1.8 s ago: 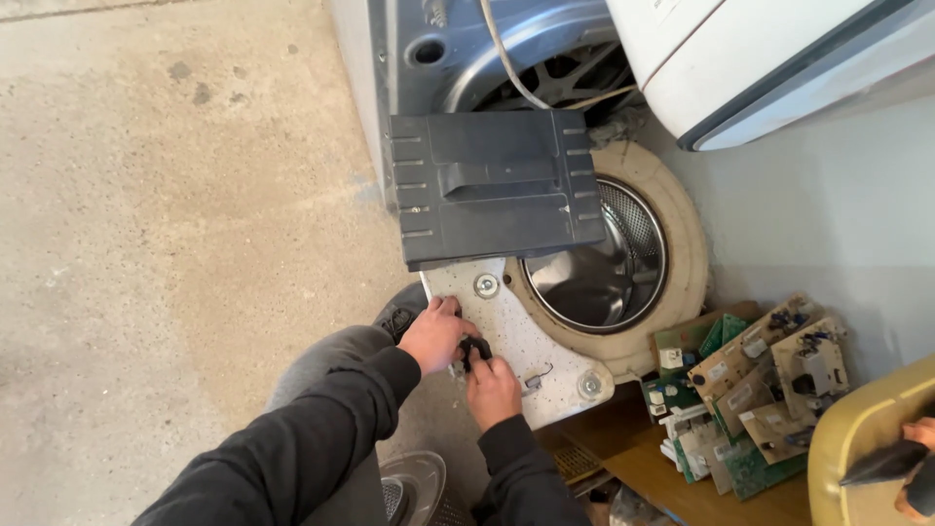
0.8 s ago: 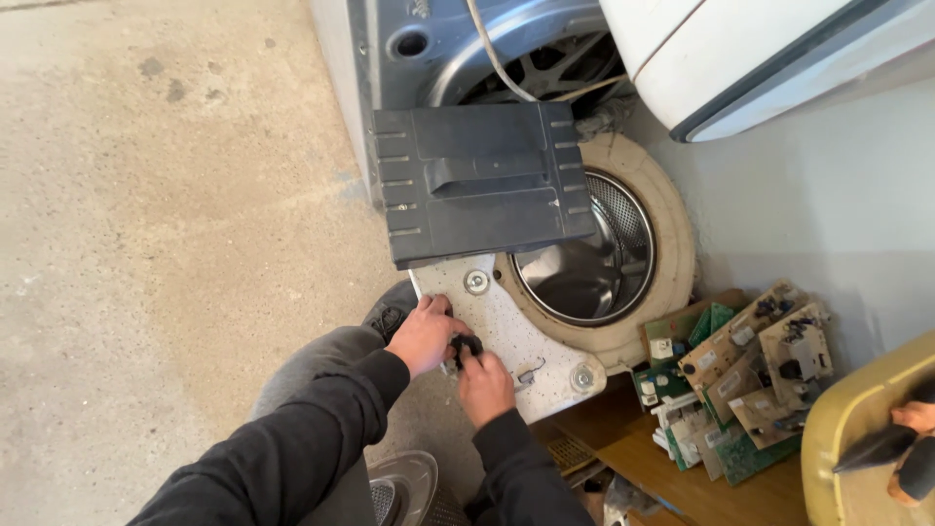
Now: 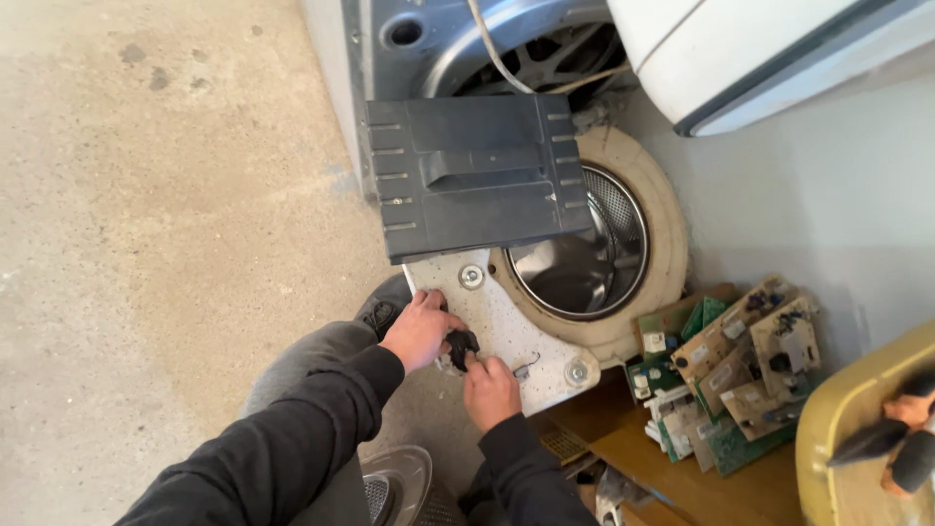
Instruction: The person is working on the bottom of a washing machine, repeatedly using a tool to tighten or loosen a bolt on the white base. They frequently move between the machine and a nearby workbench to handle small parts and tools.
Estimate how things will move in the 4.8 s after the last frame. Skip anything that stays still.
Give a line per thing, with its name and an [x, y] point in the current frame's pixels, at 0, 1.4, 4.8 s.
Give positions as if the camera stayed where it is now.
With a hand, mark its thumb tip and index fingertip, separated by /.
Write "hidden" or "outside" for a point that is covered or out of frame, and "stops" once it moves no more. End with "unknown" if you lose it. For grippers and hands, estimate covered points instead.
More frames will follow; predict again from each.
black sandpaper piece: [462, 343] [462, 341] outside
left hand: [441, 350]/[465, 328] [443, 351]/[465, 327] outside

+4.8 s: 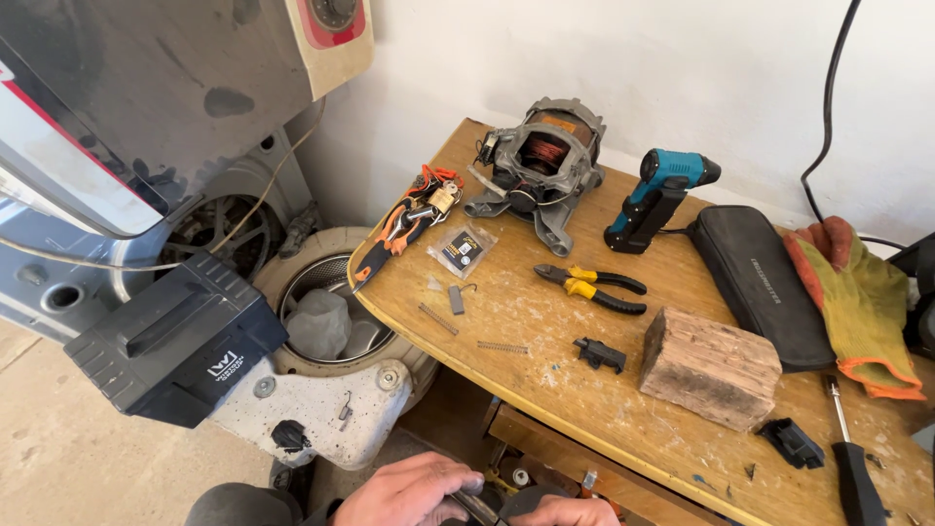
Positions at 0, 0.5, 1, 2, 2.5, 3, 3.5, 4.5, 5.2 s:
black sandpaper piece: [289, 434] [289, 434] [270, 434] [273, 447] [267, 447] stops
worn brownish carbon brush: [475, 507] [596, 375] [618, 388] hidden hidden hidden hidden hidden hidden
left hand: [457, 517]/[467, 477] [581, 385]/[586, 371] [280, 428]/[278, 414] [280, 453]/[288, 436] [276, 453]/[282, 436] stops

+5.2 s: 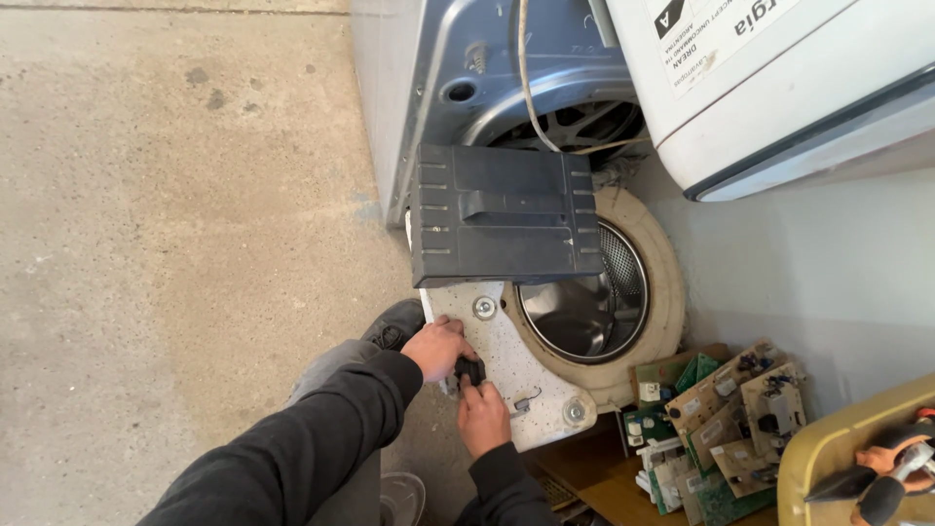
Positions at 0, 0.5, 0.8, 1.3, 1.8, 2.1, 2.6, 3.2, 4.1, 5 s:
black sandpaper piece: [469, 370] [468, 370] [469, 374] [470, 372] [464, 376] [447, 391] [421, 385] [509, 369] hidden [461, 368]
dark gray carbon brush: [466, 380] [464, 377] [468, 384] [471, 380] [494, 482] [492, 485] [488, 485] [495, 496] [519, 497] [479, 391]
left hand: [453, 363]/[472, 360] [452, 362]/[472, 360] [450, 360]/[472, 361] [456, 366]/[472, 362] [456, 366]/[449, 344] [439, 385]/[428, 365] [422, 377]/[410, 369] [487, 384]/[510, 376] [440, 432]/[437, 429] [447, 369]/[444, 343]
right hand: [464, 396]/[461, 376] [463, 396]/[463, 378] [468, 402]/[467, 381] [468, 402]/[468, 382] [494, 495]/[501, 481] [492, 493]/[500, 480] [488, 493]/[493, 485] [494, 506]/[500, 498] [516, 505]/[525, 497] [477, 398]/[482, 388]

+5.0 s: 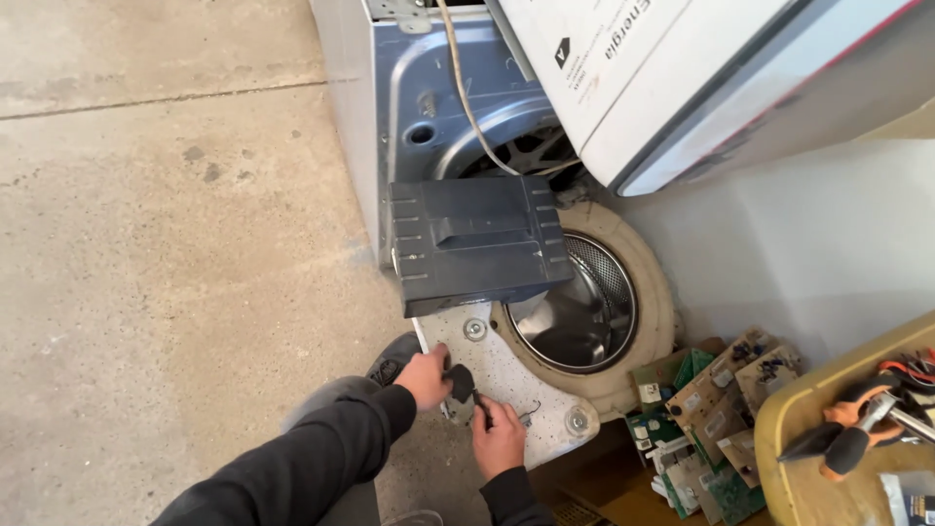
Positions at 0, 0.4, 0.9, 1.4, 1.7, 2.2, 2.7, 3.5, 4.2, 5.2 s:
left hand: [445, 384]/[441, 360] [453, 391]/[462, 370] stops

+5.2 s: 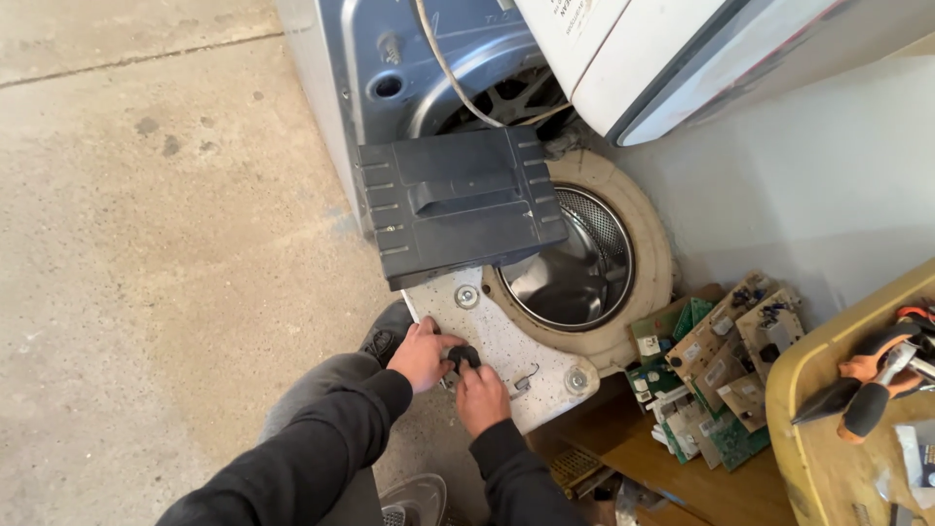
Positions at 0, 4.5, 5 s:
black sandpaper piece: [463, 357] outside outside
left hand: [446, 370]/[464, 345] outside outside

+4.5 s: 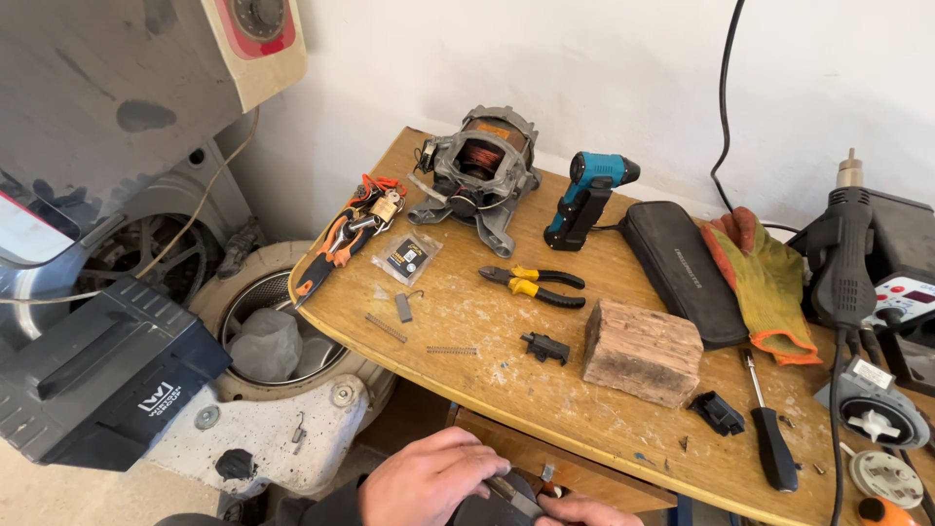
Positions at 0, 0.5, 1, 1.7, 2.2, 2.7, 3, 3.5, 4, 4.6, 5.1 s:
black sandpaper piece: [235, 465] [235, 465] [235, 465] [188, 488] stops
dark gray carbon brush: hidden hidden hidden [262, 484] [248, 482] [241, 477] [241, 476] [247, 476] [257, 477] [245, 473] [247, 479]
worn brownish carbon brush: [501, 488] [493, 413] [528, 395] hidden hidden hidden hidden hidden hidden hidden hidden
left hand: [477, 491]/[498, 463] [479, 425]/[499, 412] [472, 469]/[484, 438] [207, 491]/[208, 477] [228, 486]/[231, 471] stops

